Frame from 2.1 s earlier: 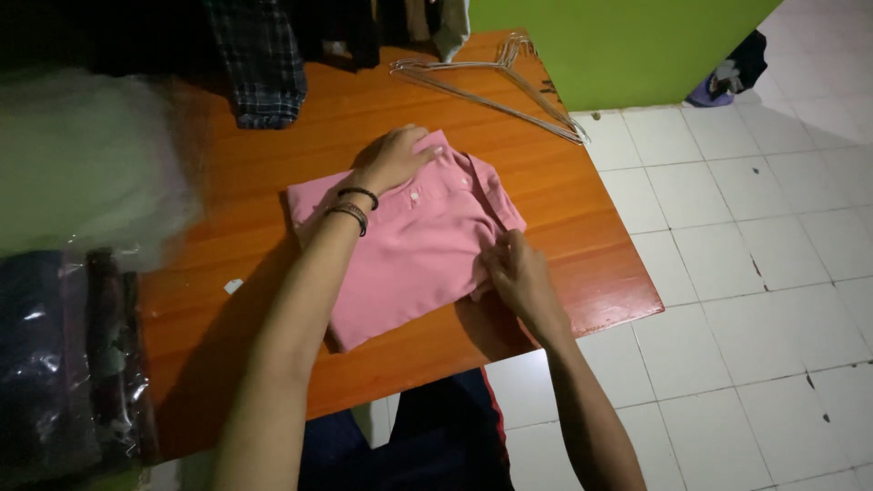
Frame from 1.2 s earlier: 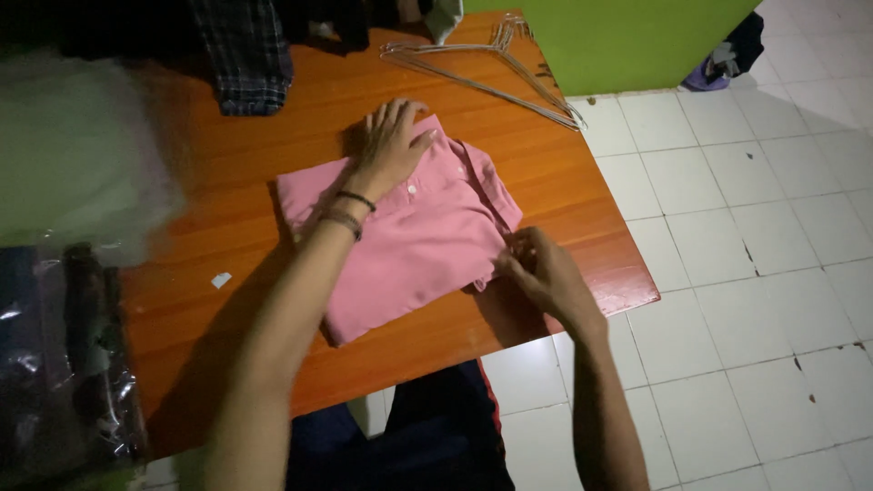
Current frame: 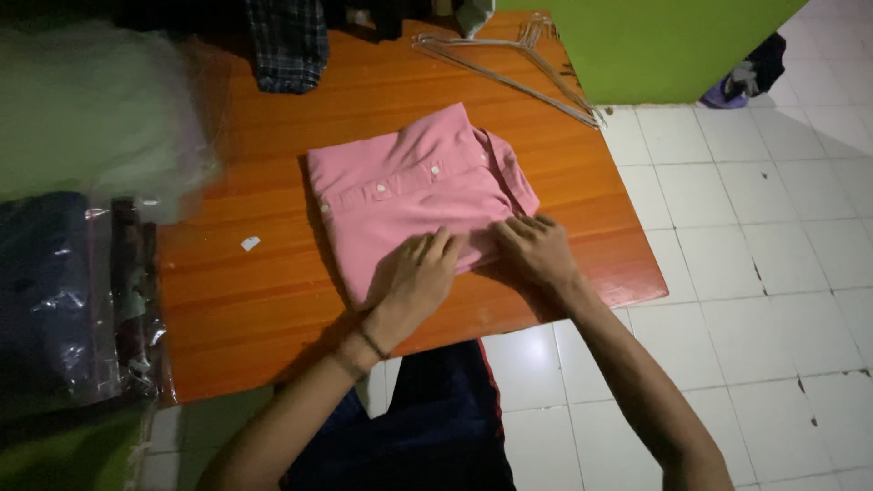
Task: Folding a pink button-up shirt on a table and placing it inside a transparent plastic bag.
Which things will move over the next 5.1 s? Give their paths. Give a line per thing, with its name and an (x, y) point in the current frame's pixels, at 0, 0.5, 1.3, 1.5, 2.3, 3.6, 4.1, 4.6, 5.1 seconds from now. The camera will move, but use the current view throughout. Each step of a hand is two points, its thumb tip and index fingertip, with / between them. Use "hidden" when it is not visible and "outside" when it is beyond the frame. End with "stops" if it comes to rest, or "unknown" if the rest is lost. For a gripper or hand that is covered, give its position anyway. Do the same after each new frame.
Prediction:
pink button-up shirt: (417, 206) (418, 205) (388, 239) (393, 236) (399, 230) (385, 273) (382, 309) (353, 269) (386, 256)
left hand: (449, 262)/(458, 239) (383, 310)/(387, 283) (296, 303)/(283, 282) (335, 155)/(336, 134) (439, 269)/(418, 230) (343, 372)/(347, 359) (305, 383)/(312, 376) (172, 246)/(188, 216) (301, 174)/(309, 174)
right hand: (477, 268)/(496, 235) (498, 263)/(499, 247) (472, 283)/(480, 276) (429, 191)/(438, 149) (473, 161)/(463, 147) (498, 338)/(488, 297) (508, 325)/(496, 322) (493, 164)/(486, 152) (436, 159)/(442, 176)

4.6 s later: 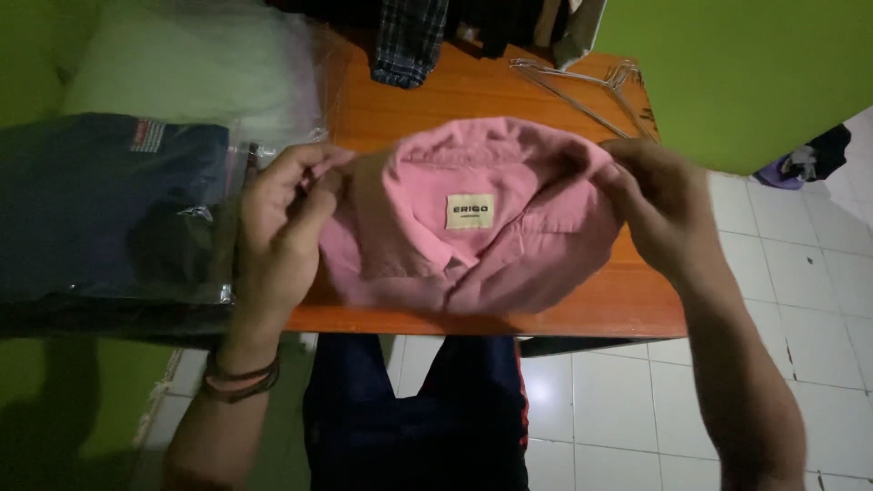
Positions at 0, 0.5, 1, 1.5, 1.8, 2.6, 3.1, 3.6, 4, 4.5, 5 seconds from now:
pink button-up shirt: (467, 232) (446, 247) (444, 227) (450, 230) (447, 230) stops
left hand: (335, 178)/(348, 157) (386, 158)/(391, 159) (406, 196)/(389, 152) (403, 234)/(376, 202) (399, 233)/(374, 199) (375, 182)/(377, 193) (379, 191)/(361, 178) (372, 192)/(347, 175) (368, 214)/(361, 218) (367, 222)/(354, 200) (376, 251)/(355, 209)
right hand: (606, 165)/(596, 156) (514, 167)/(514, 183) (501, 186)/(505, 170) (467, 243)/(499, 209) (465, 242)/(496, 208) (463, 244)/(497, 210) (461, 247)/(496, 212) (454, 205)/(452, 172) (370, 189)/(360, 184) (367, 185)/(362, 170) (386, 136)/(386, 131)

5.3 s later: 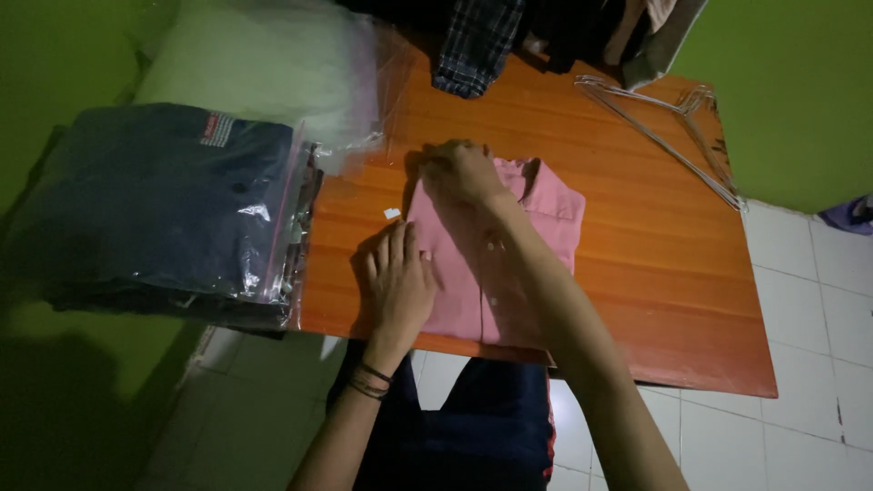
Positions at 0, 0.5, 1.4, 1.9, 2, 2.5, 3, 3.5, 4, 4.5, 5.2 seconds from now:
pink button-up shirt: (491, 252) (494, 253) (492, 253) (495, 255) (494, 255) (492, 253) (494, 254) (495, 257) (497, 257) (491, 257) (612, 303)
transparent plastic bag: hidden hidden hidden hidden hidden hidden hidden (293, 72) (388, 105) (444, 190) (470, 217)
left hand: (430, 253)/(412, 224) (433, 160)/(429, 159) (435, 166)/(442, 163) (433, 162)/(435, 155) (433, 161)/(434, 152) (435, 158)/(429, 152) (384, 139)/(376, 106) (381, 137)/(378, 132) (454, 169)/(453, 158) (452, 253)/(454, 236) (511, 291)/(505, 273)
right hand: (434, 166)/(431, 151) (440, 158)/(439, 152) (446, 160)/(441, 153) (446, 165)/(453, 149) (445, 164)/(452, 149) (448, 162)/(456, 150) (427, 218)/(447, 181) (558, 240)/(577, 204) (548, 259)/(578, 250) (553, 245)/(566, 250) (700, 302)/(689, 306)

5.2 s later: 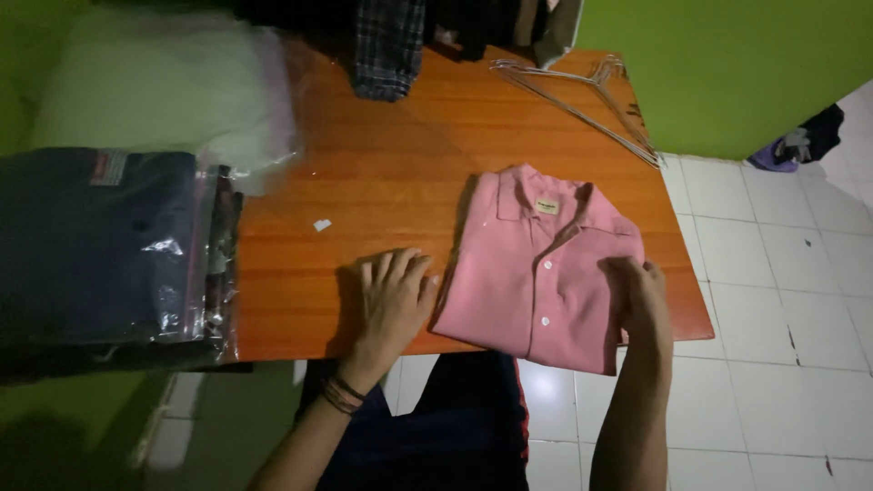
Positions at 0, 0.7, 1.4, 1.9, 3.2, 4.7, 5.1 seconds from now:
pink button-up shirt: (540, 271) (549, 269) (574, 282) (577, 283) (539, 322) (635, 274) (621, 279)
transparent plastic bag: (382, 211) (395, 208) (399, 205) (401, 208) (404, 198) (407, 192) (399, 194)
left hand: (435, 277)/(428, 261) (520, 260)/(521, 244) (549, 220)/(531, 184) (542, 216)/(529, 196) (432, 275)/(466, 248) (455, 268)/(449, 262) (438, 260)/(433, 232)
right hand: (615, 257)/(608, 262) (614, 244)/(606, 247) (656, 275)/(644, 270) (651, 262)/(661, 245) (595, 318)/(578, 294) (669, 239)/(667, 228) (623, 245)/(621, 230)

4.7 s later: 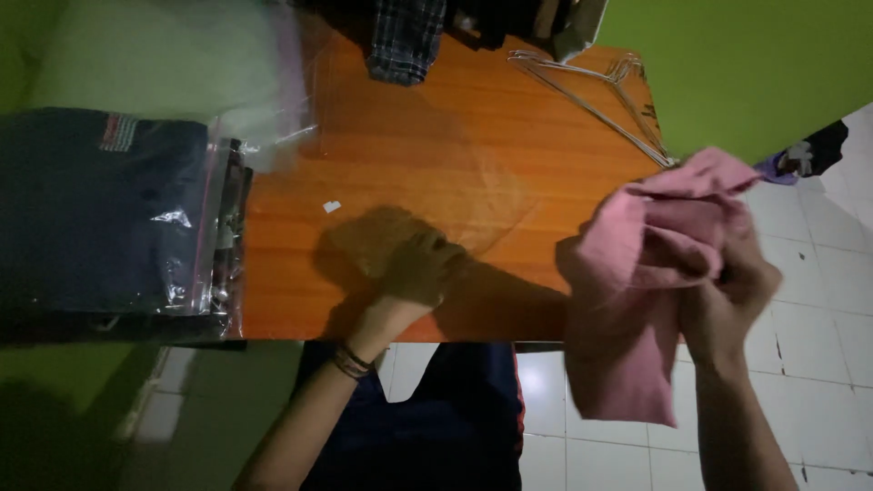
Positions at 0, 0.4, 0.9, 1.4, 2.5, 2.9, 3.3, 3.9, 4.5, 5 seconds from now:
pink button-up shirt: (648, 280) (630, 284) (540, 302) (506, 327) (549, 300) (547, 264) (564, 237) (618, 202) (439, 231) (452, 251)
transparent plastic bag: (416, 184) (409, 186) (395, 179) (424, 169) (482, 165) (546, 157) (601, 203) (644, 202) (439, 238) (449, 255)
left hand: (461, 264)/(455, 258) (445, 256)/(441, 227) (455, 235)/(438, 225) (460, 246)/(468, 221) (552, 366)/(590, 330) (570, 415)/(615, 399) (517, 347)/(549, 321) (422, 278)/(432, 210) (440, 240)/(461, 217) (443, 249)/(460, 239)
right hand: (686, 246)/(684, 234) (634, 249)/(633, 234) (562, 253)/(558, 235) (500, 274)/(480, 269) (570, 304)/(552, 283) (595, 317)/(577, 293) (594, 260)/(580, 233) (602, 234)/(593, 202) (432, 199)/(433, 142) (438, 233)/(432, 199)

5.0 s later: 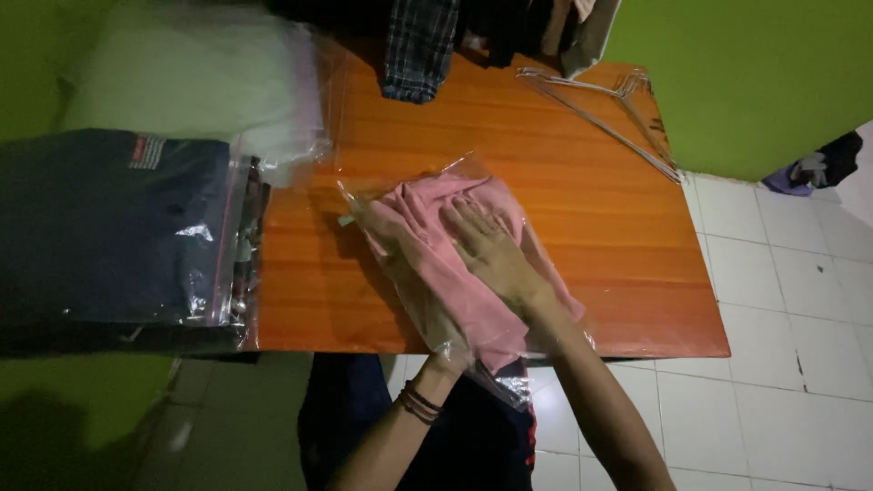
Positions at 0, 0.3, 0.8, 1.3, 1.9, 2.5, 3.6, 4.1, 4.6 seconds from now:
pink button-up shirt: (467, 266) (485, 258) (486, 250) (485, 241) (489, 233) (495, 218) (496, 218) (497, 221) (489, 217)
transparent plastic bag: (464, 270) (482, 268) (486, 257) (485, 247) (490, 244) (495, 234) (496, 231) (497, 233) (489, 229)
left hand: (458, 263)/(474, 253) (439, 269)/(454, 264) (428, 252)/(412, 227) (425, 252)/(404, 210) (463, 314)/(422, 275) (455, 314)/(431, 286) (460, 334)/(449, 295) (524, 347)/(523, 314) (504, 280)/(481, 237)
right hand: (454, 249)/(448, 215) (471, 245)/(480, 201) (417, 249)/(422, 203) (450, 269)/(451, 224) (457, 297)/(457, 252) (444, 326)/(431, 273) (493, 299)/(502, 250) (509, 245)/(509, 206) (483, 226)/(494, 199)

